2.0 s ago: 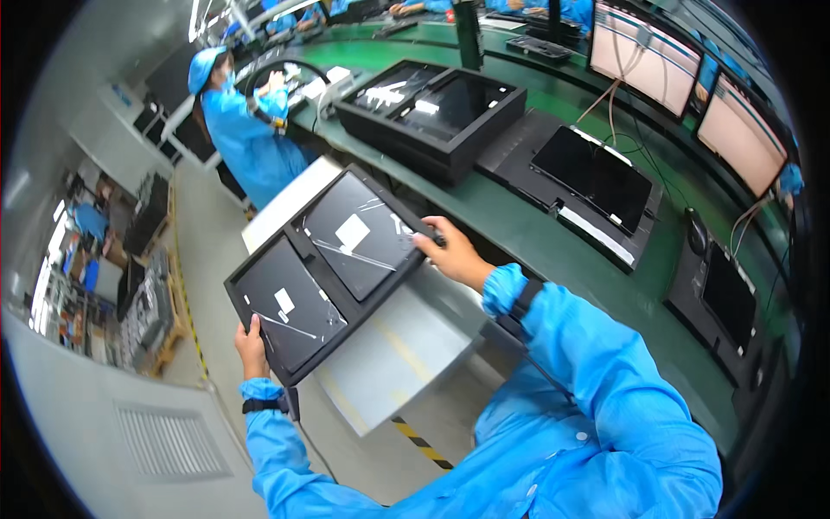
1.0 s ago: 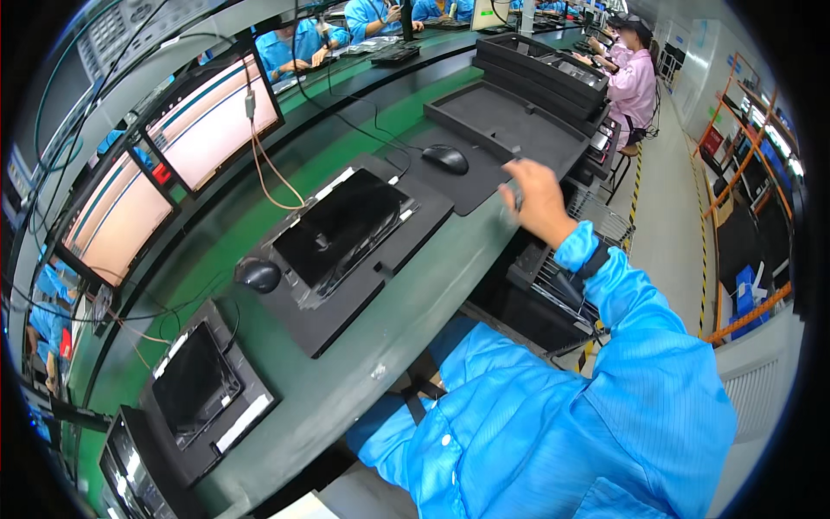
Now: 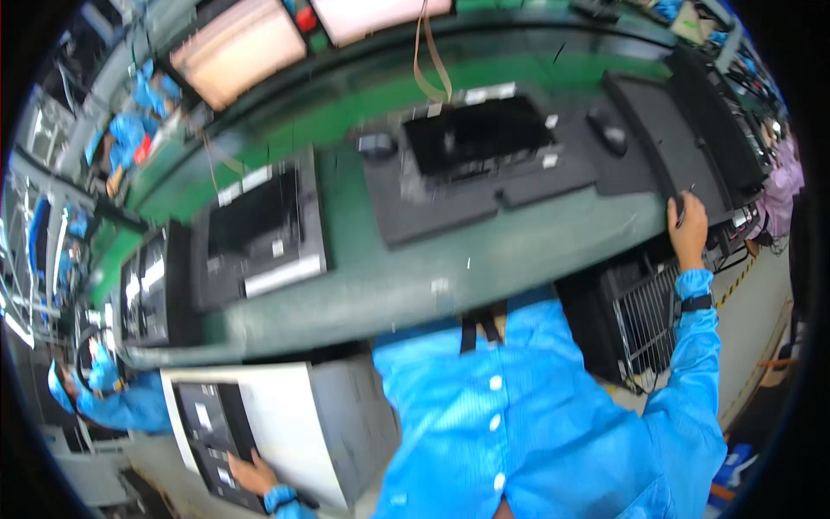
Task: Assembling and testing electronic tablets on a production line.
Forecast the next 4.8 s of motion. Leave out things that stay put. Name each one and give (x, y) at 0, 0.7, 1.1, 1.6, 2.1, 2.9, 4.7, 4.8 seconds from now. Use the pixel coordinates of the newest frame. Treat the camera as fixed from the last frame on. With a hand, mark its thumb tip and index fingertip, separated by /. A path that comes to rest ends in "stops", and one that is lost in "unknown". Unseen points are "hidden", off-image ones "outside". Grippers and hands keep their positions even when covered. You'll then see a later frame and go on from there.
black pen: (681, 210) (663, 296) (644, 257) (718, 396) (686, 231) hidden (707, 315) (704, 324)
shallow black foam tray: (668, 143) (667, 147) (667, 147) (667, 147) (667, 147) (665, 146) (648, 291) (647, 291)
film-wrapped black tablet: hidden hidden hidden (719, 321) (711, 189) (686, 178) (695, 274) (694, 274)
left hand: (251, 452)/(225, 453) (433, 374)/(433, 355) (541, 354)/(550, 336) (565, 316)/(573, 303) (556, 287)/(562, 278) (564, 291)/(568, 285) (598, 271)/(584, 284) (597, 268)/(585, 286)
right hand: (674, 200)/(683, 190) (657, 283)/(669, 280) (638, 267)/(648, 246) (720, 379)/(729, 370) (681, 211)/(695, 203) (709, 204)/(699, 207) (704, 306)/(707, 306) (697, 314)/(701, 318)

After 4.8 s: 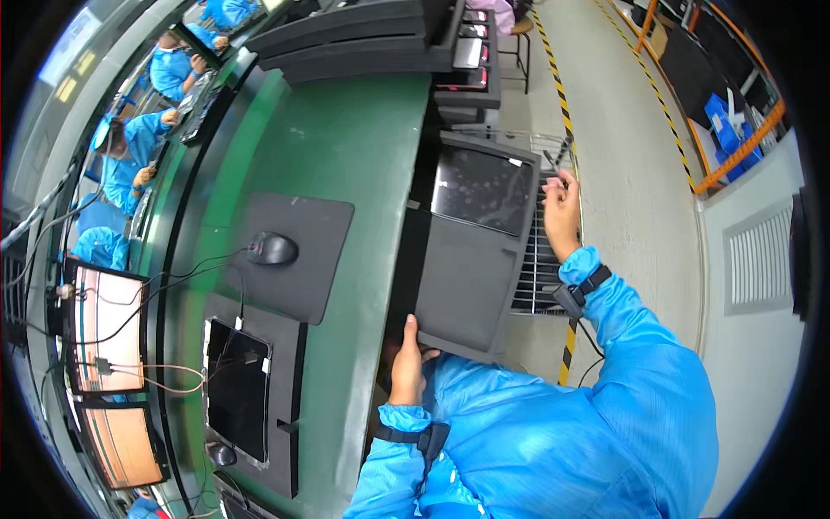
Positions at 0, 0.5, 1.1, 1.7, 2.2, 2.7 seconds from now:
black pen: (555, 171) (515, 178) (478, 165) (499, 213) (584, 223) (575, 236)
shallow black foam tray: (475, 247) (460, 236) (443, 232) (439, 223) (437, 217) (437, 217)
film-wrapped black tablet: (482, 189) (467, 172) (445, 175) stops
metal wire cart: (541, 253) (541, 253) (541, 253) (541, 253) (502, 205) (502, 222)
left hand: (411, 316)/(429, 322) (401, 314)/(423, 323) (388, 317)/(393, 320) (391, 482)/(387, 479) (378, 469)/(371, 468) (382, 452)/(368, 447)
right hand: (538, 178)/(548, 169) (492, 186)/(513, 167) (462, 171)/(480, 152) (498, 190)/(489, 179) (580, 210)/(579, 218) (557, 243)/(564, 237)

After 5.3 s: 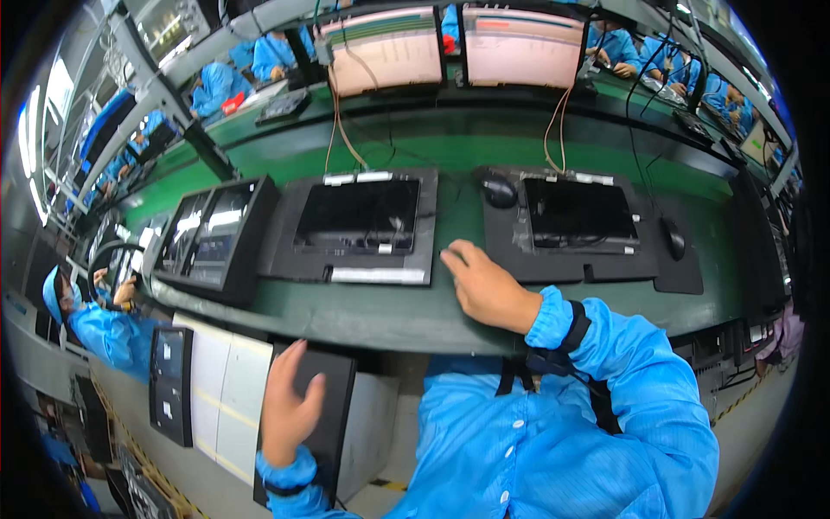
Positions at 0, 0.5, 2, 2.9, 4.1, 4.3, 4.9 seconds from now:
film-wrapped tablet with white label: (358, 215) (359, 216) hidden hidden (296, 391) stops
film-wrapped black tablet: hidden hidden (782, 266) (782, 266) (768, 212) (772, 196) (350, 314)
black USB cable: hidden (410, 215) hidden hidden (384, 237) (384, 237) (421, 219)
shallow black foam tray: hidden hidden (771, 231) (762, 241) (753, 232) hidden hidden
left hand: (316, 380)/(296, 346) (367, 268)/(353, 230) (344, 361)/(334, 356) (467, 322)/(457, 322) (482, 336)/(486, 323) (541, 334)/(538, 302) (363, 358)/(352, 330)
right hand: (456, 280)/(444, 252) (411, 227)/(419, 216) (762, 257)/(771, 256) (754, 329)/(754, 328) (784, 229)/(789, 216) (778, 243)/(782, 233) (442, 226)/(430, 208)

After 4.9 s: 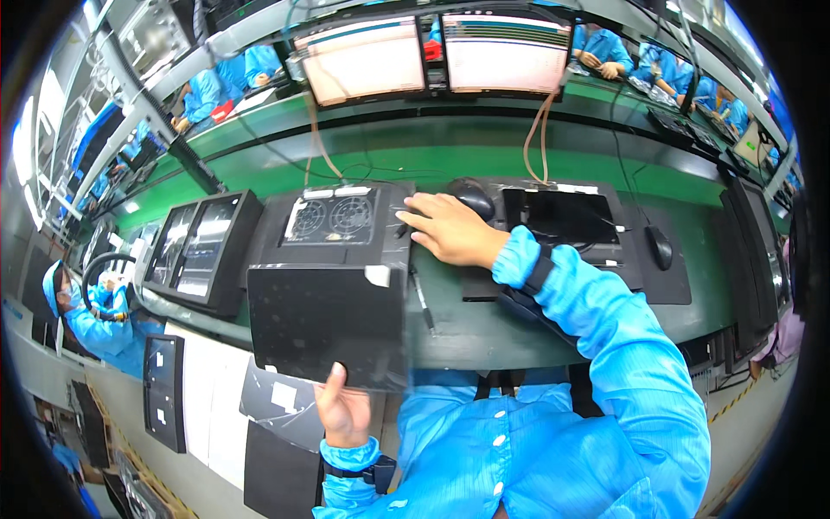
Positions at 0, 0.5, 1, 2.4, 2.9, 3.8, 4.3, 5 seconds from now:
film-wrapped tablet with white label: (564, 221) (564, 221) (564, 221) (564, 221) (564, 221) (529, 274) (264, 476) hidden
film-wrapped black tablet: (328, 324) (298, 302) (309, 302) (345, 233) (340, 228) stops
black USB cable: (405, 227) (368, 292) (377, 295) (385, 231) stops
black USB cable with white plug: (620, 228) (620, 228) (620, 228) (620, 228) (622, 235) (626, 251) (559, 272) (559, 272)
black computer mouse: (659, 247) (659, 247) (659, 247) (659, 247) hidden hidden (655, 219) (652, 247)
left hand: (340, 367)/(330, 340) (297, 338)/(296, 318) (312, 339)/(303, 319) (324, 268)/(286, 236) (427, 304)/(417, 256) (524, 306)/(541, 271) (252, 491)/(247, 478) (540, 370)/(541, 352)
right hand: (420, 237)/(408, 219) (366, 298)/(363, 284) (378, 300)/(376, 289) (391, 280)/(393, 232) (613, 226)/(608, 209) (625, 262)/(628, 240) (644, 220)/(646, 200) (645, 254)/(655, 234)

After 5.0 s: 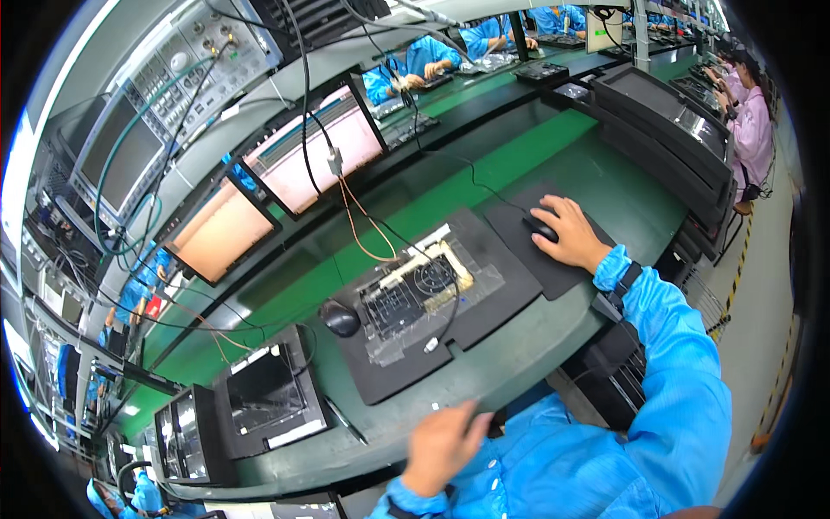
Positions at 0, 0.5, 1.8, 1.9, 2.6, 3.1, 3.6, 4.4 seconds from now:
film-wrapped black tablet: hidden hidden (696, 85) (704, 86) (334, 402) (309, 404) (323, 398) (348, 382)
black USB cable with white plug: (432, 344) (432, 344) (432, 344) (432, 344) (432, 344) (374, 390) (389, 389) (417, 359)
left hand: (479, 420)/(468, 406) (514, 386)/(511, 380) (526, 374)/(526, 370) (526, 372)/(526, 365) (330, 427)/(333, 409) (303, 434)/(306, 419) (316, 429)/(319, 413) (351, 407)/(350, 390)
right hand: (539, 238)/(538, 212) (613, 157)/(620, 137) (712, 108)/(712, 102) (718, 93)/(719, 91) (432, 355)/(417, 326) (392, 398)/(380, 383) (405, 393)/(395, 383) (430, 377)/(419, 359)

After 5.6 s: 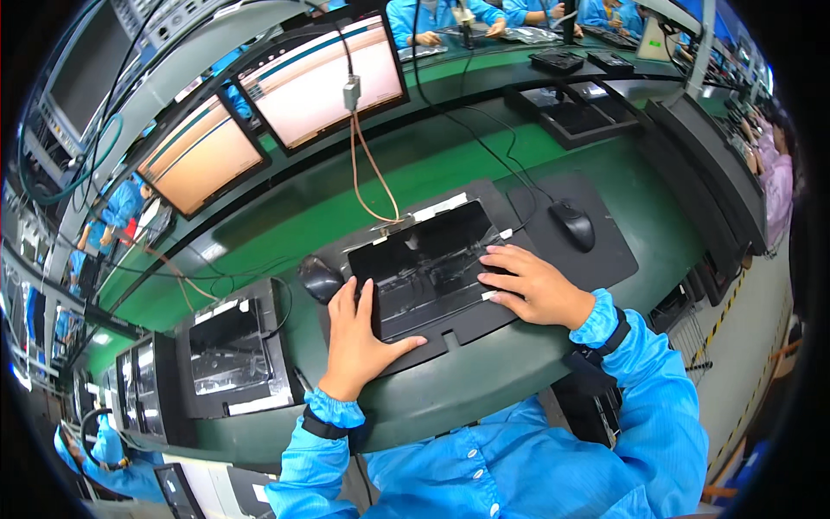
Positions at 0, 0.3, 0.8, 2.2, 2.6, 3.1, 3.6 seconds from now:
black pen: (303, 381) (303, 381) (303, 381) (303, 381) (281, 518) (280, 486) outside
left hand: (417, 338)/(373, 280) (394, 328)/(366, 283) (389, 323)/(371, 291) (297, 495)/(284, 493) outside outside outside
right hand: (499, 299)/(486, 277) (506, 250)/(502, 233) (534, 144)/(535, 137) (358, 389)/(333, 391) (287, 503)/(271, 499) (283, 488)/(288, 486) outside

